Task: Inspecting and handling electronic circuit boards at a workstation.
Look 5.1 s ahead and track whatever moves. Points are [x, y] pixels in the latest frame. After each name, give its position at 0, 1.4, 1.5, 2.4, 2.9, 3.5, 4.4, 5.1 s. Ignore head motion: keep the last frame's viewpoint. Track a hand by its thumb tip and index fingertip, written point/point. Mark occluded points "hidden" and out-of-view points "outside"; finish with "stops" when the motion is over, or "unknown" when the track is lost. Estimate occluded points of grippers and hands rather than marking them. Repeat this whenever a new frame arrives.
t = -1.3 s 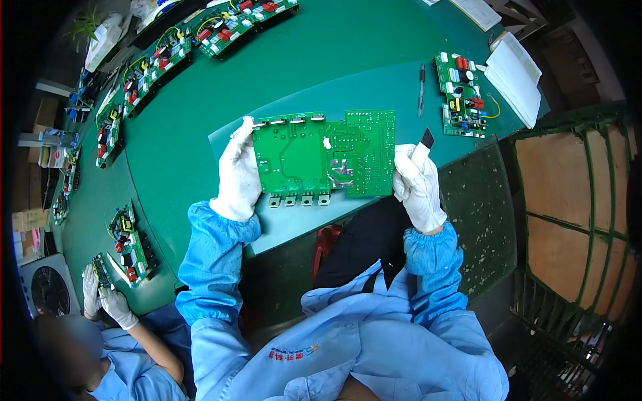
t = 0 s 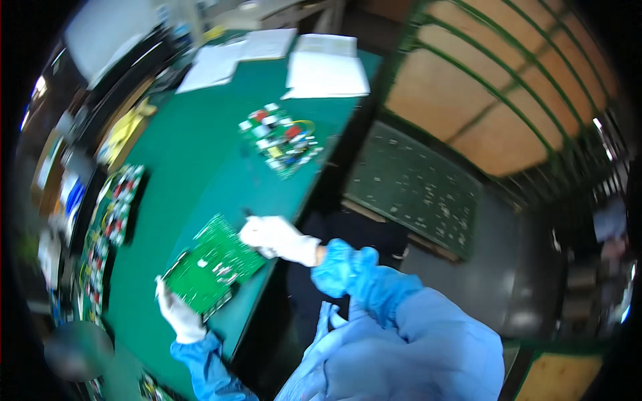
green circuit board with yellow wire: [213, 267] [320, 218] [334, 216] [359, 208] [417, 175] [432, 173] [389, 156] [384, 157]
green circuit board with yellow wire: [280, 140] [280, 140] [280, 140] [280, 140] [280, 140] [280, 140] [272, 159] [272, 157]
blade with white-wrapped handle: [250, 218] [374, 173] [382, 174] hidden hidden [473, 195] [384, 173] [376, 173]
left hand: [163, 286]/[165, 273] [220, 229]/[221, 211] [246, 221]/[256, 202] [303, 213]/[303, 205] [422, 192]/[414, 175] [464, 210]/[471, 174] [296, 181]/[255, 155] [296, 179]/[255, 153]
right hand: [245, 238]/[246, 242] [368, 183]/[364, 196] [374, 180]/[378, 200] [393, 189]/[387, 195] [420, 207]/[423, 190] [465, 187]/[453, 181] [394, 164]/[390, 161] [385, 165]/[381, 163]

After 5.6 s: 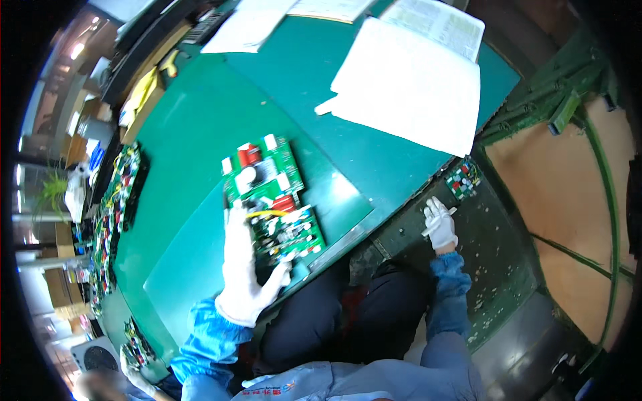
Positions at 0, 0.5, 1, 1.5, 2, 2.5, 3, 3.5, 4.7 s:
green circuit board with yellow wire: [273, 204] [254, 220] [216, 293] [195, 305] [191, 306] [188, 307] [189, 308] [184, 315] [175, 323]
blade with white-wrapped handle: [441, 221] [413, 236] [353, 263] [228, 307] [231, 326] [236, 366] [232, 367] [239, 370] [242, 335]
left hand: [280, 264]/[245, 215] [263, 248]/[223, 212] [200, 261]/[211, 244] [196, 265]/[209, 253] [196, 263]/[209, 251] [195, 263]/[208, 249] [198, 261]/[211, 248] [184, 302]/[186, 289] [197, 335]/[206, 331]
right hand: [440, 206]/[431, 198] [367, 232]/[360, 198] [255, 324]/[247, 295] [213, 307]/[216, 295] [220, 322]/[220, 316] [235, 346]/[214, 334] [221, 347]/[220, 333] [231, 348]/[220, 340] [227, 338]/[228, 315]

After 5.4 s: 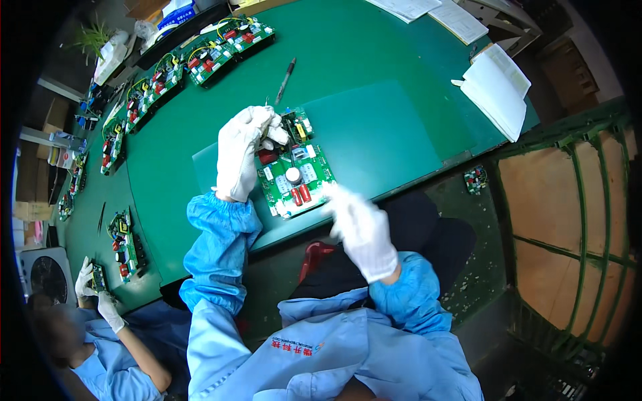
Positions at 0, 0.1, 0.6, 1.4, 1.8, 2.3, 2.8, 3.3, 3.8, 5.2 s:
green circuit board with yellow wire: [291, 164] [293, 159] [296, 161] [310, 179] [268, 150] [272, 154] stops
blade with white-wrapped handle: hidden hidden hidden hidden [379, 209] [376, 201] [370, 206] stops
left hand: [260, 110]/[269, 119] [241, 103]/[251, 108] [364, 101]/[362, 112] [372, 111]/[369, 118] [367, 180]/[360, 174] [352, 187]/[355, 180] [351, 198]/[351, 191] [343, 201]/[345, 192] [342, 205]/[351, 191] [345, 201]/[344, 197]
right hand: [335, 216]/[329, 193] [353, 180]/[354, 154] [291, 241]/[282, 213] [319, 234]/[323, 195] [367, 218]/[382, 202] [380, 215]/[386, 201] [377, 224]/[379, 211] [372, 231]/[376, 217] [373, 236]/[376, 217] [372, 222]/[374, 215]

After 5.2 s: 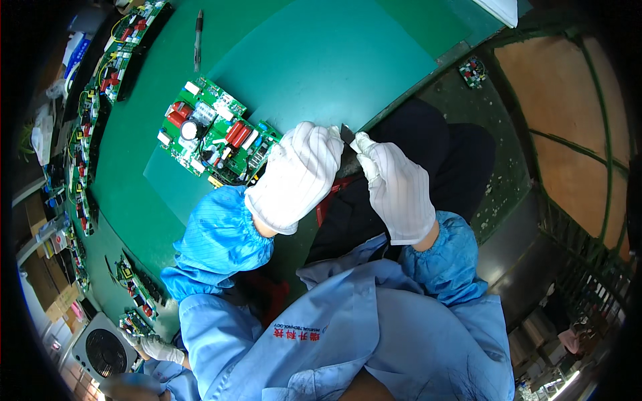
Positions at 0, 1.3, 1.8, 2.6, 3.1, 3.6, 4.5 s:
right hand: [367, 160]/[368, 151] [375, 172]/[372, 149] [374, 169]/[374, 155] [379, 177]/[376, 155] [382, 173]/[375, 154] stops

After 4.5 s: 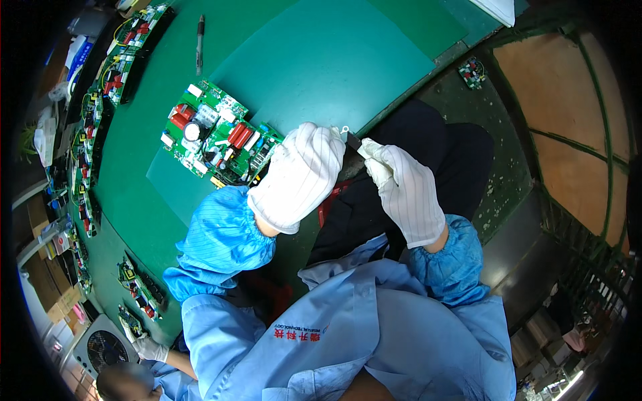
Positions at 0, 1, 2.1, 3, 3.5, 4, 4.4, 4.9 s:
green circuit board with yellow wire: [219, 134] [219, 135] [218, 135] [219, 137] [221, 138] [231, 148] [251, 146] [251, 126]
blade with white-wrapped handle: [360, 148] [362, 148] [361, 149] [362, 149] [376, 141] [371, 157] [365, 106] [346, 73]
left hand: [328, 145]/[322, 144] [327, 146]/[326, 138] [327, 147]/[326, 140] [325, 145]/[322, 141] [343, 162]/[335, 139] [182, 103]/[173, 95] [185, 145]/[198, 133] [191, 149]/[197, 129]
right hand: [386, 172]/[380, 152] [385, 170]/[380, 153] [382, 169]/[379, 154] [382, 169]/[379, 153] [366, 148]/[376, 112] [357, 172]/[344, 173] [349, 119]/[342, 97] [333, 75]/[319, 82]

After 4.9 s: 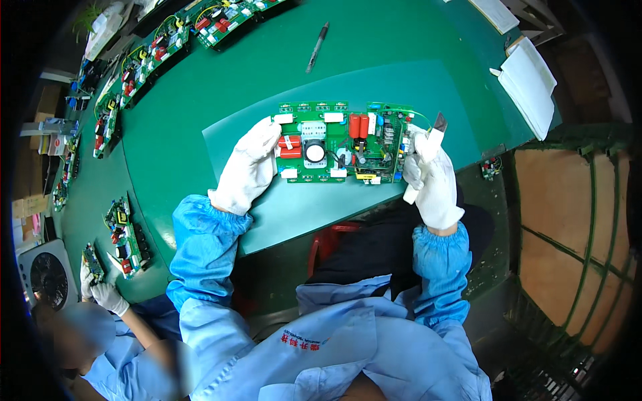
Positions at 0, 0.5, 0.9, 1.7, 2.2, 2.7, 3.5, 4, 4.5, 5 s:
green circuit board with yellow wire: [341, 143] [344, 144] [339, 142] [383, 144] [382, 144] [392, 143] [342, 139] [346, 143] [347, 145] [348, 148]
blade with white-wrapped handle: [432, 141] [437, 140] [436, 143] [440, 232] [415, 230] [415, 208] [421, 132] [426, 131] stops
left hand: [273, 132]/[283, 118] [273, 130]/[285, 118] [271, 130]/[287, 114] [331, 209]/[356, 184] [340, 213]/[358, 199] [324, 194]/[343, 210] [272, 124]/[293, 115] [274, 125]/[300, 115] [274, 126]/[302, 121] [270, 126]/[296, 120]
right hand: [425, 139]/[407, 137] [419, 139]/[412, 145] [424, 136]/[408, 126] [442, 218]/[416, 210] [407, 218]/[384, 209] [436, 187]/[417, 164] [425, 125]/[399, 117] [427, 130]/[405, 119] stops

